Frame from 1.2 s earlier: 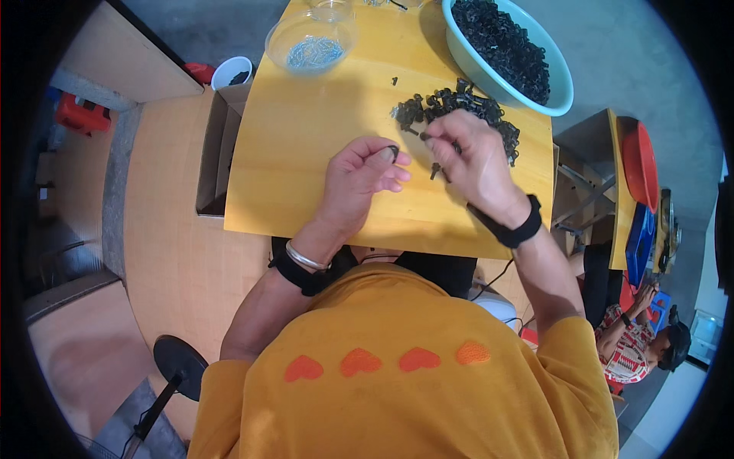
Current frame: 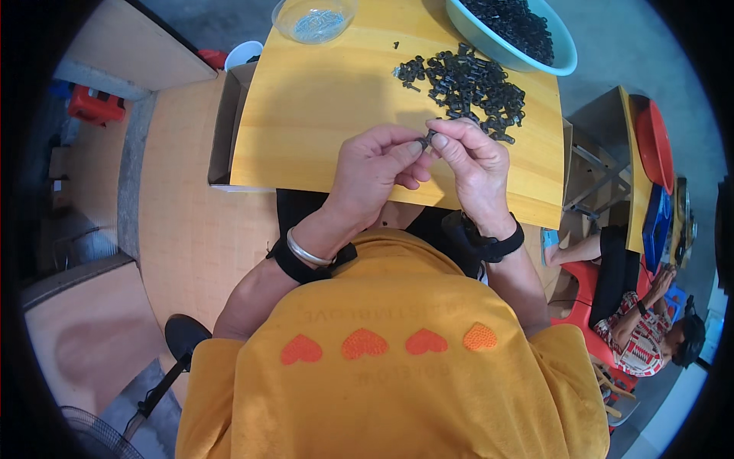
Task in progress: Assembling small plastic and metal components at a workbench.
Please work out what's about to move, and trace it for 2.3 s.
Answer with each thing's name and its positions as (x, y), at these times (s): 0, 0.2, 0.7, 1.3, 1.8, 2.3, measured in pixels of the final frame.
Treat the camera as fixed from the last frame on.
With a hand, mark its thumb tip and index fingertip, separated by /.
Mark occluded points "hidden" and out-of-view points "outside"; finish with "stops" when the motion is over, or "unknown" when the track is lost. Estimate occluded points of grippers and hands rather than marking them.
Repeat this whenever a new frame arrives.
small black plastic clip: (424, 141) (420, 140) (413, 140) (411, 148) (408, 155) (402, 160)
left hand: (416, 145)/(423, 139) (415, 145)/(420, 138) (409, 145)/(414, 145) (404, 143)/(407, 152) (400, 150)/(406, 164) (397, 152)/(403, 166)
right hand: (435, 140)/(430, 126) (428, 142)/(425, 130) (422, 142)/(418, 138) (405, 164)/(412, 139) (404, 169)/(411, 144) (400, 171)/(407, 154)

